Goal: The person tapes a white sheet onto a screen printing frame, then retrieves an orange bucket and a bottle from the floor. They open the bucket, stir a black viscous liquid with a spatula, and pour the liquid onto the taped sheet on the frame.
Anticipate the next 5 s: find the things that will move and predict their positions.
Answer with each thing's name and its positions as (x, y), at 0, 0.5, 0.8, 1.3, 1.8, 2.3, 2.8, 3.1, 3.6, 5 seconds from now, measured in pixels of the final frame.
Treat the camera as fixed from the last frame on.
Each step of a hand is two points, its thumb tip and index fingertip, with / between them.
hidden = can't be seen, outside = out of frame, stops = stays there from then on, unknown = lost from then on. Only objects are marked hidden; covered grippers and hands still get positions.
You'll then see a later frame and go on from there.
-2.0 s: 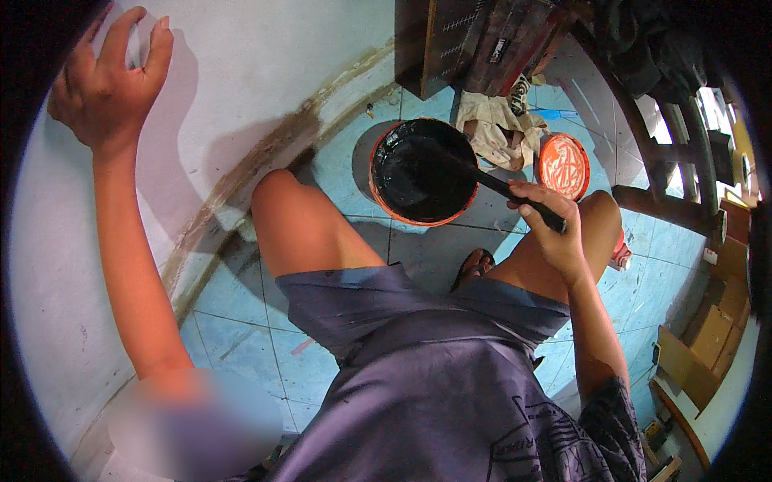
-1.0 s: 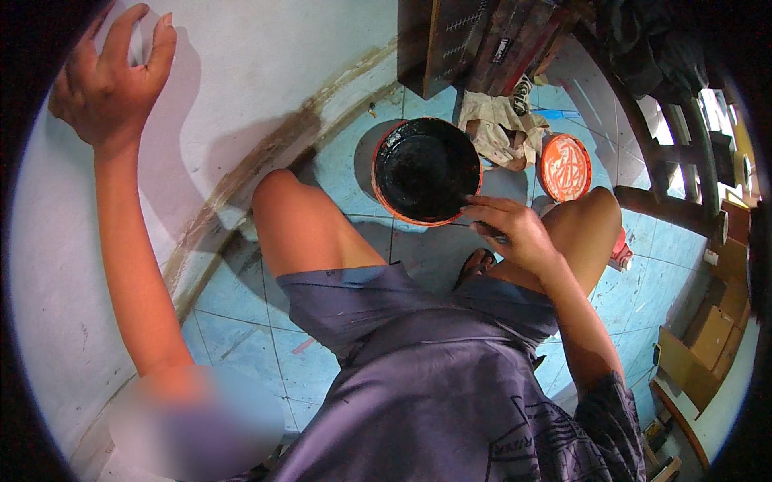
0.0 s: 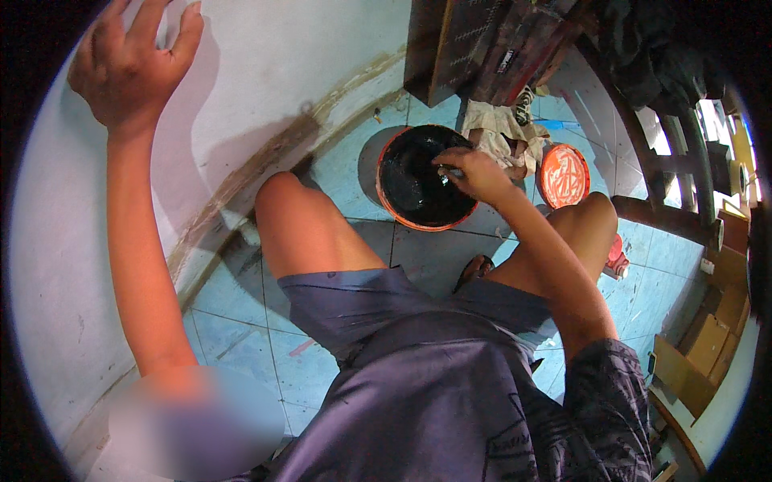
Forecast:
long black spatula: (439, 176) (451, 210) (428, 167) (466, 186) (463, 183) (443, 150) (464, 185) (471, 174) (456, 162) hidden
left hand: (182, 13)/outside (192, 6)/outside (191, 8)/outside (174, 17)/(162, 6) (166, 21)/(155, 11) (168, 17)/(157, 4) (164, 20)/(154, 8) (163, 21)/(153, 9) (179, 13)/(165, 1) (184, 14)/(170, 2)
right hand: (445, 174)/(435, 162) (458, 231)/(449, 220) (423, 163)/(421, 155) (479, 199)/(471, 188) (481, 194)/(482, 192) (453, 130)/(456, 129) (470, 191)/(474, 195) (491, 191)/(497, 188) (473, 167)/(475, 165) (430, 184)/(429, 181)

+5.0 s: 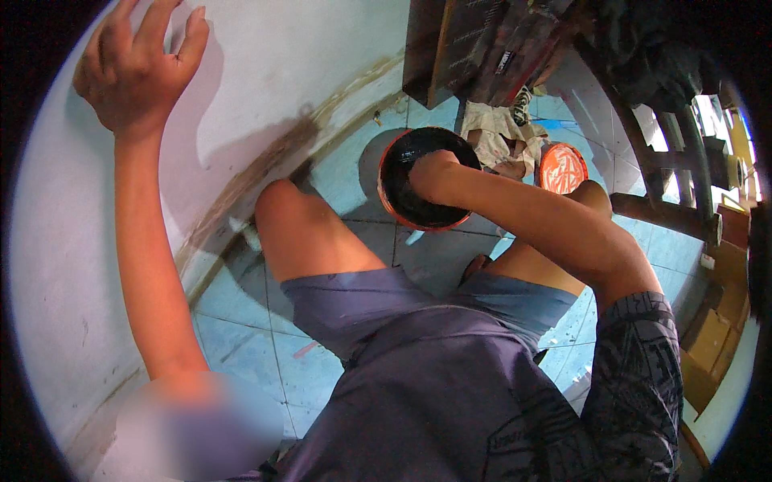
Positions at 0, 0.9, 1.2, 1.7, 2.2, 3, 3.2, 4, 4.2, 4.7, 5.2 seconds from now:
right hand: (430, 185)/(429, 181) (432, 176)/(433, 174) (431, 182)/(432, 179) (446, 154)/(446, 153) (449, 158)/(447, 154) (427, 174)/(428, 172) (449, 192)/(451, 190) (453, 200)/(455, 196) (421, 167)/(421, 164) (415, 176)/(417, 174) (420, 175)/(422, 172)

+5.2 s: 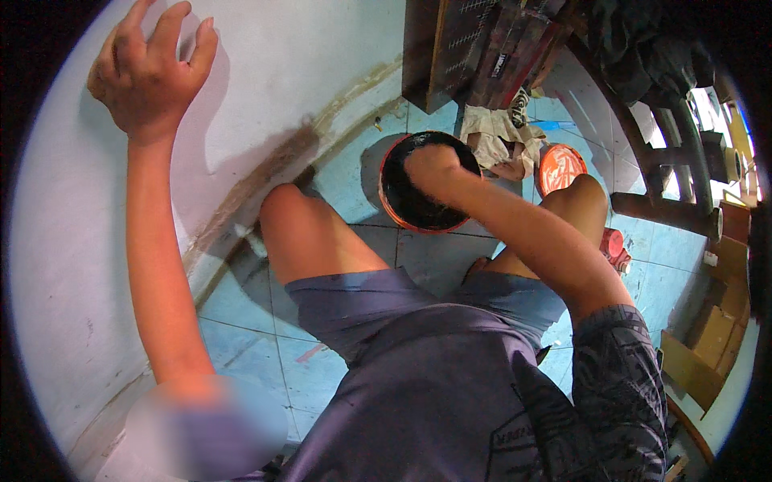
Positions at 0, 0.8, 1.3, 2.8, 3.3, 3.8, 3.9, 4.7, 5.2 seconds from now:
left hand: (197, 28)/(180, 15) (201, 23)/(183, 13) (208, 20)/(187, 8) (197, 22)/(180, 12) (205, 17)/(188, 6) (199, 23)/(182, 11) (198, 24)/(181, 11) (175, 35)/(163, 22) (192, 29)/(180, 15)
right hand: (421, 179)/(424, 176) (442, 205)/(442, 203) (432, 213)/(432, 207) (421, 190)/(421, 184) (443, 164)/(444, 160) (446, 201)/(448, 197) (441, 184)/(442, 181) (420, 190)/(423, 189) (450, 181)/(452, 175)

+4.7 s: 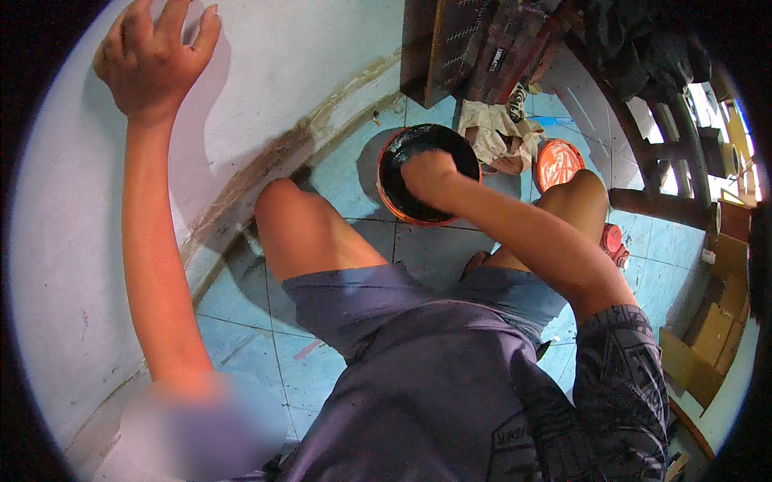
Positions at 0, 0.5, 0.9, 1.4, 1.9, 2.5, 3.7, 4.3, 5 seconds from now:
left hand: (179, 25)/(168, 12) (195, 20)/(185, 6) (194, 22)/(183, 6) (194, 24)/(183, 11) (184, 20)/(174, 8) (181, 23)/(172, 11) (185, 20)/(174, 9) stops
right hand: (418, 183)/(421, 182) (448, 174)/(449, 168) (452, 156)/(454, 156) (459, 189)/(461, 186) (436, 184)/(438, 181) (448, 188)/(449, 185) (446, 174)/(450, 173) (451, 181)/(454, 175) (458, 167)/(460, 165)

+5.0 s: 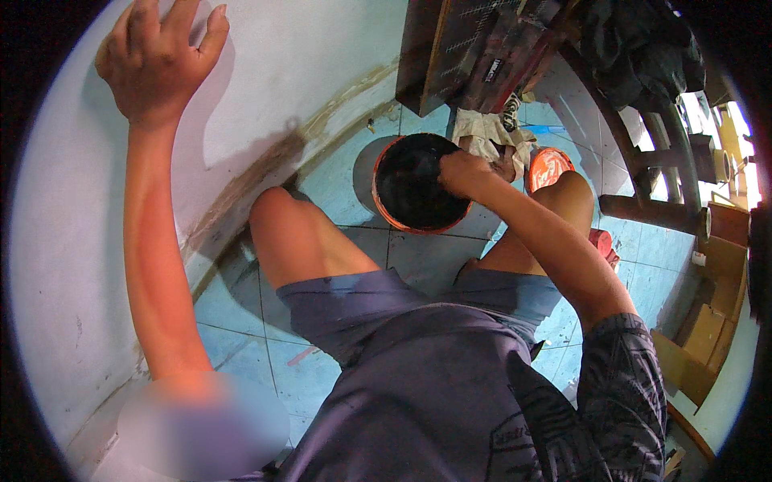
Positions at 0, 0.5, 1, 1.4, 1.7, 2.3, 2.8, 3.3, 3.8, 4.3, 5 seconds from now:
orange bucket: (422, 183) (422, 183) (422, 183) (422, 183) (422, 183) (422, 183) (420, 184) (441, 180) (443, 184) (427, 178) (424, 176)
long black spatula: (434, 178) (433, 187) (445, 182) (421, 175) (406, 171) (453, 185) (467, 191) (479, 195) (471, 209) (472, 183) (521, 171)
left hand: (187, 22)/(177, 9) (193, 19)/(181, 5) (201, 18)/(186, 7) (209, 14)/(194, 1) (210, 11)/outside (217, 13)/outside (362, 164)/(371, 179) (391, 154)/(392, 170) (400, 157)/(397, 170) (382, 151)/(382, 162) (375, 147)/(376, 160)
right hand: (449, 175)/(451, 173) (450, 197)/(453, 192) (453, 189)/(456, 187) (433, 188)/(431, 182) (425, 179)/(422, 174) (478, 189)/(482, 185) (498, 211)/(503, 213) (501, 213)/(507, 214) (486, 212)/(491, 216) (520, 214)/(520, 215) (575, 222)/(578, 208)

